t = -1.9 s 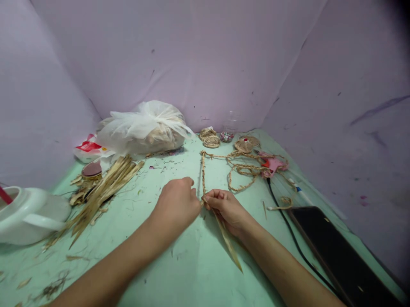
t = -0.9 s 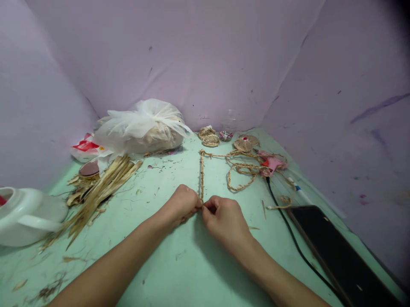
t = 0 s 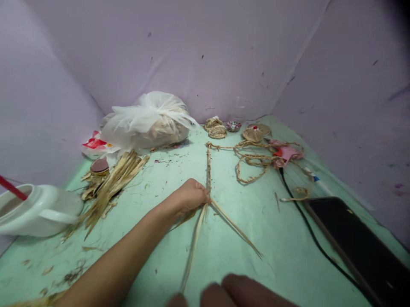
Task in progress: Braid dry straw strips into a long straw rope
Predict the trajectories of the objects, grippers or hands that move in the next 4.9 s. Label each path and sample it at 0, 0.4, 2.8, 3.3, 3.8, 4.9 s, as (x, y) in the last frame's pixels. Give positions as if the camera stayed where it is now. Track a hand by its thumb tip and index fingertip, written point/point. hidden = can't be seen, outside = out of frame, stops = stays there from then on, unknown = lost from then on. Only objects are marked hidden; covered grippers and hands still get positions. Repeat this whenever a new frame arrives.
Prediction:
braided straw rope: (209, 179) (212, 168) (214, 174) (213, 174) stops

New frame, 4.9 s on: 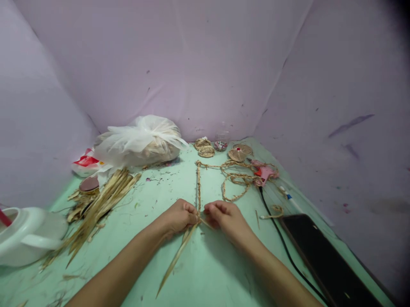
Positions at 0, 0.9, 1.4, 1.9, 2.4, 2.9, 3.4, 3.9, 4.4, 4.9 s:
braided straw rope: (199, 197) (196, 201) (195, 184) (193, 170) (195, 197) stops
dry straw strip: hidden hidden (125, 190) (133, 192) (223, 232) (205, 222) (203, 220) hidden hidden hidden
left hand: (199, 221)/(194, 223) (195, 228)/(196, 227) unknown
right hand: (208, 206)/(206, 215) (198, 189)/(201, 193) (133, 182)/(135, 185) (136, 172)/(139, 174) (205, 217)/(208, 220) (204, 220)/(208, 221) (203, 221)/(198, 222) (201, 218)/(201, 222) stops

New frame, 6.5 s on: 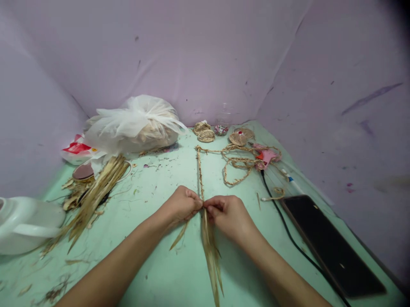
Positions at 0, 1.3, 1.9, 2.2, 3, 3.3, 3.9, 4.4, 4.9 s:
left hand: (201, 207)/(198, 210) (196, 206)/(192, 210) (211, 238)/(216, 237) (196, 202)/(197, 207) (198, 212)/(194, 218) (198, 215)/(199, 219) (201, 213)/(195, 217) (194, 214)/(193, 220) unknown
right hand: (208, 209)/(202, 214) (196, 202)/(202, 205) (201, 203)/(208, 206) (201, 205)/(205, 207) (208, 211)/(208, 217) (206, 225)/(200, 224) (201, 207)/(201, 213) (203, 208)/(206, 212) (202, 208)/(206, 212)

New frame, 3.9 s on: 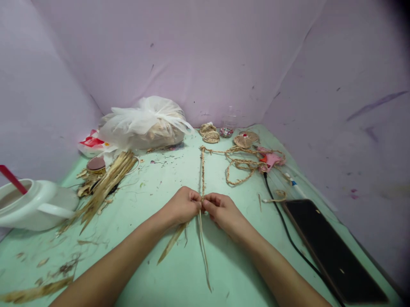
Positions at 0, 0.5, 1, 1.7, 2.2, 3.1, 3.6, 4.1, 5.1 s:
right hand: (202, 202)/(202, 208) (205, 203)/(207, 208) (204, 202)/(208, 206) (204, 201)/(207, 208) (210, 203)/(210, 209) (206, 201)/(206, 206) (203, 204)/(209, 209) (203, 204)/(207, 209) (208, 224)/(204, 226)

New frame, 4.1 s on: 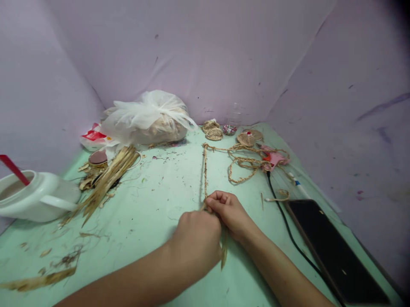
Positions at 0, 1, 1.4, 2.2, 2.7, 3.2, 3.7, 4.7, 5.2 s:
long dry straw strip: hidden hidden hidden hidden hidden hidden (121, 184) (174, 220) (169, 234)
left hand: (211, 225)/(212, 227) (203, 210)/(201, 211) (205, 208)/(196, 209) (183, 199)/(184, 202) (116, 161)/(119, 160) unknown
right hand: (205, 200)/(209, 205) (210, 221)/(205, 223) (212, 200)/(212, 209) (205, 202)/(207, 207) (200, 203)/(203, 209) (201, 202)/(203, 210) (201, 203)/(204, 210) (205, 204)/(207, 209) (205, 204)/(208, 209)

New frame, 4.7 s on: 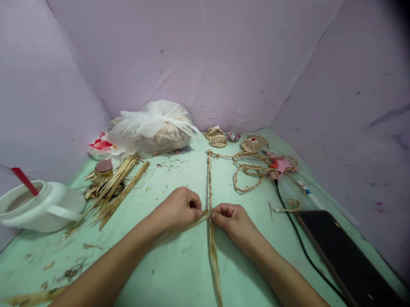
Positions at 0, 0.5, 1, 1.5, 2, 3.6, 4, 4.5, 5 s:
long dry straw strip: (179, 232) (173, 248) (202, 258) hidden hidden hidden hidden hidden hidden
left hand: (198, 215)/(199, 220) (203, 219)/(203, 222) (213, 221)/(206, 219) (218, 220)/(216, 217) (217, 218)/(210, 223) unknown
right hand: (211, 215)/(213, 221) (211, 215)/(214, 221) (213, 216)/(214, 218) (213, 214)/(218, 218) (214, 213)/(216, 219) (221, 234)/(216, 235) (226, 209)/(225, 215) (215, 220)/(217, 224) (214, 221)/(216, 223)

